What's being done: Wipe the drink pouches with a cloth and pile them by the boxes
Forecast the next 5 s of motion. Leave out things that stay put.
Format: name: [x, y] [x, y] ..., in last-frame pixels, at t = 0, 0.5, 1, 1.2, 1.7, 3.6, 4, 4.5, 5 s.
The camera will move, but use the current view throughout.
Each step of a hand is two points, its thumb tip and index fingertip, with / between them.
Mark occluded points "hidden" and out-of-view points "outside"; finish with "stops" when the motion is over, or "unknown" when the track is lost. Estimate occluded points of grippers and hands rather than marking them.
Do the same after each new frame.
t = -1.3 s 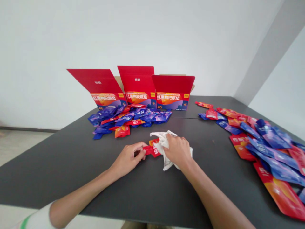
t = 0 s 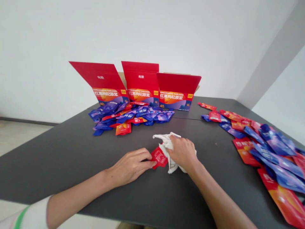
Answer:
white cloth: [170, 150] [162, 160] [173, 147] [184, 143] [173, 147] [181, 148] [177, 151] stops
red drink pouch: [160, 156] [156, 161] [162, 154] [156, 147] [159, 150] [131, 101] hidden hidden hidden
red drink pouch: [215, 116] [215, 116] [215, 116] [215, 116] [215, 116] [215, 116] [215, 116] [216, 115] [206, 105]
left hand: [150, 167]/[157, 167] [151, 166]/[157, 167] [151, 165]/[156, 164] [143, 153]/[145, 154] [150, 154]/[148, 159] unknown
right hand: [165, 151]/[168, 146] [163, 153]/[165, 148] [174, 144]/[176, 141] [183, 134]/[186, 135] [167, 145]/[171, 143] [181, 140]/[183, 139] [178, 146]/[179, 142] unknown

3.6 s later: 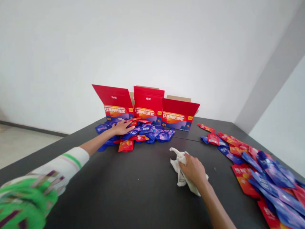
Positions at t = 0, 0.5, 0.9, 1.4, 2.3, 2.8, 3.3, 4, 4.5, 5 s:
white cloth: [182, 170] [178, 174] [179, 174] [180, 173] [168, 173] [177, 168] [165, 176] [173, 171] [188, 166] [179, 169]
red drink pouch: [213, 139] [213, 139] [216, 138] [206, 129] [159, 173] [165, 171] [159, 175] [163, 172] [165, 159] [163, 174]
right hand: [182, 162]/[184, 161] [179, 169]/[180, 164] unknown

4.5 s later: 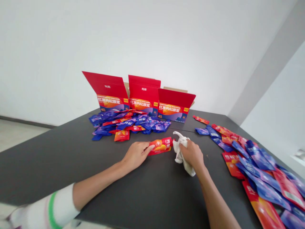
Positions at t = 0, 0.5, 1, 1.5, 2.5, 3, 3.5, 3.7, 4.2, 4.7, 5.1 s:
white cloth: [182, 153] [174, 156] [159, 164] [166, 156] [179, 154] [169, 160] [172, 159] [172, 158] [173, 154] [160, 161] [156, 166]
red drink pouch: [160, 146] [158, 160] [155, 168] [157, 163] [157, 154] [148, 145] [147, 161] [146, 158] [153, 158] [150, 158] [147, 159]
left hand: [154, 147]/[152, 151] [157, 171]/[161, 158] [159, 169]/[162, 153] [159, 168]/[162, 150] [152, 156]/[156, 147] [150, 136]/[147, 131] [155, 166]/[150, 143] [149, 170]/[142, 155] [149, 163]/[151, 155] [152, 164]/[154, 157] [153, 163]/[154, 157]
right hand: [183, 144]/[185, 145] [172, 150]/[174, 147] [163, 158]/[164, 154] [165, 155]/[167, 151] [177, 146]/[180, 145] [167, 152]/[168, 149] [173, 151]/[175, 147] [172, 151]/[174, 147] [172, 148]/[175, 145] [160, 159]/[163, 154] [160, 159]/[163, 155]

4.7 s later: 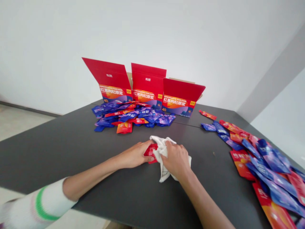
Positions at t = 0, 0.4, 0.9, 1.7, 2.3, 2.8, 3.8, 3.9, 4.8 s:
white cloth: [163, 156] [158, 161] [169, 152] [165, 157] [164, 156] [170, 153] [173, 150] [182, 149] [179, 151]
red drink pouch: [152, 153] [150, 154] [156, 153] [154, 153] [153, 153] [158, 154] [161, 153] [162, 143] [142, 121]
left hand: [155, 159]/[156, 153] [155, 159]/[157, 152] [156, 159]/[156, 152] [159, 162]/[159, 153] [160, 161]/[161, 153] [157, 161]/[163, 150] [159, 157]/[160, 155] [154, 145]/[155, 144] [137, 116]/[135, 106]
right hand: [163, 155]/[166, 150] [164, 155]/[166, 150] [167, 152]/[170, 149] [166, 153]/[168, 148] [166, 152]/[169, 149] [169, 151]/[170, 147] [174, 147]/[177, 146] [182, 144]/[185, 144] [180, 145]/[182, 143]

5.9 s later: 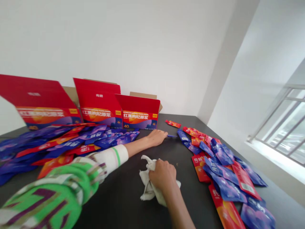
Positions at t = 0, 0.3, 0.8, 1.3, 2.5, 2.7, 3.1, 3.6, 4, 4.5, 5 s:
white cloth: [150, 181] [159, 174] [128, 195] [118, 202] [128, 191] [111, 211] [125, 193] [105, 217] [117, 201] [106, 215] [124, 194]
blue drink pouch: [171, 136] [133, 161] [97, 219] [92, 212] [102, 205] [86, 209] [99, 206] [83, 215] [94, 208] [84, 214] [99, 204]
left hand: [166, 137]/[166, 137] [116, 163]/[133, 157] outside/[109, 202] [98, 228]/[107, 197] [99, 225]/[107, 194] [99, 226]/[107, 196] [99, 227]/[106, 195] [100, 224]/[108, 195] stops
right hand: [156, 171]/[157, 168] [161, 163]/[164, 164] [125, 185]/[132, 174] [116, 197]/[121, 190] [123, 191]/[126, 184] [116, 198]/[119, 190] [119, 192]/[124, 185] [112, 202]/[115, 193] [114, 198]/[119, 189] [113, 198]/[118, 189] [119, 192]/[123, 184]

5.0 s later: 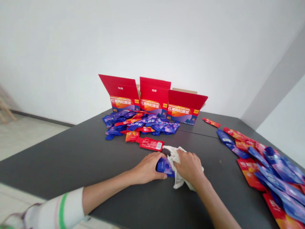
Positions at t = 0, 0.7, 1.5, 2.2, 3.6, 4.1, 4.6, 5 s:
white cloth: [177, 167] [167, 175] [181, 163] [189, 161] [257, 185] [178, 179] [176, 174] [177, 161]
blue drink pouch: [165, 167] [157, 169] [167, 166] [142, 123] hidden hidden hidden hidden
red drink pouch: [251, 174] [251, 174] [251, 174] hidden hidden [165, 169] [166, 167] [167, 167]
left hand: [166, 179]/[167, 162] [167, 179]/[169, 162] [165, 176]/[167, 160] [143, 130]/[141, 118] unknown
right hand: [175, 164]/[176, 160] [170, 167]/[170, 161] [181, 159]/[183, 156] [189, 153]/[191, 151] [249, 162]/[238, 163] [181, 171]/[182, 166] [176, 166]/[177, 162] [174, 160]/[175, 154]

